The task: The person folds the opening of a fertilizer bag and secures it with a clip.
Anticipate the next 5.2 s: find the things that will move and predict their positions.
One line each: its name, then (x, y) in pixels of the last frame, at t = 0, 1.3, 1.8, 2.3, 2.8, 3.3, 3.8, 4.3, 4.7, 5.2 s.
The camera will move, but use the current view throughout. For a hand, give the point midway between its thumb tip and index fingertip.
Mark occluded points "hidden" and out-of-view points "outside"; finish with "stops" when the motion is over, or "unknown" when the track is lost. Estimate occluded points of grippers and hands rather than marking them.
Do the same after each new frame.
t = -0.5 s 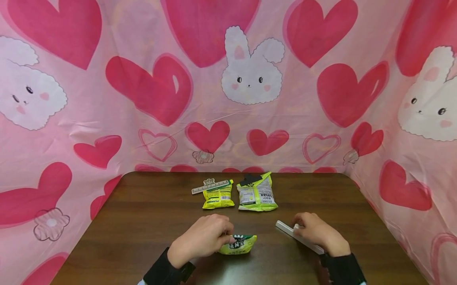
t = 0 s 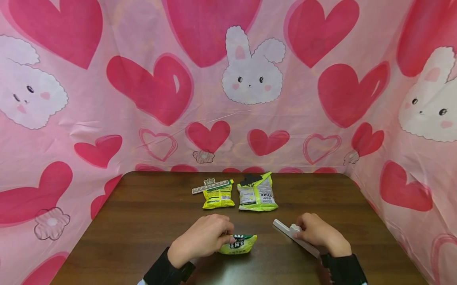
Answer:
long white patterned bag clip: (296, 237) (271, 230) (261, 238) (260, 236) (260, 234) (256, 233) (256, 232) (255, 232) (252, 233) (251, 234)
left hand: (229, 245) (232, 242) (232, 242) (230, 243) (224, 240) stops
right hand: (292, 235) (270, 231) (261, 241) (258, 241) (258, 240) (253, 238) (253, 237) (253, 237) (249, 238) (247, 238)

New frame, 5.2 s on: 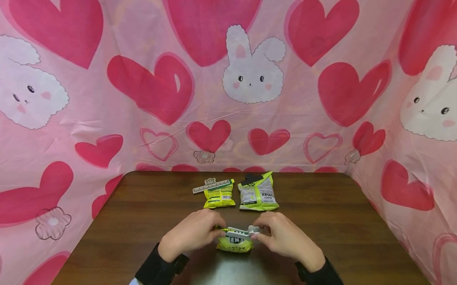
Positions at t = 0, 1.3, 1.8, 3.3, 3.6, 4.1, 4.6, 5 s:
long white patterned bag clip: (251, 234) (247, 235) (247, 233) (233, 251) (228, 254) (222, 257) (219, 260) (219, 262)
left hand: (222, 238) (218, 235) (217, 233) (208, 234) (204, 235) (205, 234) (221, 246) (237, 260)
right hand: (248, 238) (245, 239) (243, 237) (236, 249) (240, 238) (240, 248) stops

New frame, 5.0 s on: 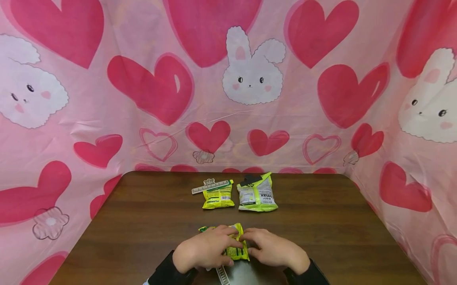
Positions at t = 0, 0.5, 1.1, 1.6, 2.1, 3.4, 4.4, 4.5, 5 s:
small yellow-green fertilizer bag: (233, 246) (221, 234) (220, 238) (209, 241) (205, 242) (185, 226) (175, 218) (174, 215) (172, 213)
long white patterned bag clip: (218, 263) (207, 245) (202, 240) (189, 239) (186, 238) (171, 222) (168, 210) (168, 207) (168, 203)
left hand: (235, 261) (230, 273) (233, 260) (219, 256) (214, 255) (193, 237) (196, 234) (196, 233) (188, 227)

